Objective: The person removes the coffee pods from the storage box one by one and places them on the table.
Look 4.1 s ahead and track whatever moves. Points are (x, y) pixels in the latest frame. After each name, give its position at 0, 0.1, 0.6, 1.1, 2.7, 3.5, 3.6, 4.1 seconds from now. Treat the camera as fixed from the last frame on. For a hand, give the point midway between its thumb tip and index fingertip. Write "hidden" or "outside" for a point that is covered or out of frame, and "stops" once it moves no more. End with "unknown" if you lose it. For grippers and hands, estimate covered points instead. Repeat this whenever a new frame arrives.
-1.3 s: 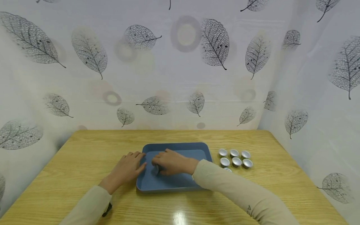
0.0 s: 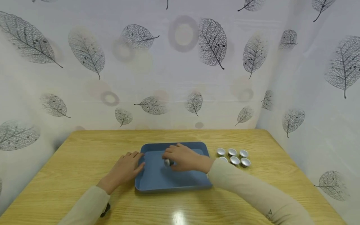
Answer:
dark coffee pod with silver lid: (168, 162) (171, 163) (181, 161) (193, 158) (226, 157) (237, 165) (238, 167) hidden
right hand: (166, 164) (168, 164) (181, 161) (192, 159) (225, 159) (237, 167) (237, 168) unknown

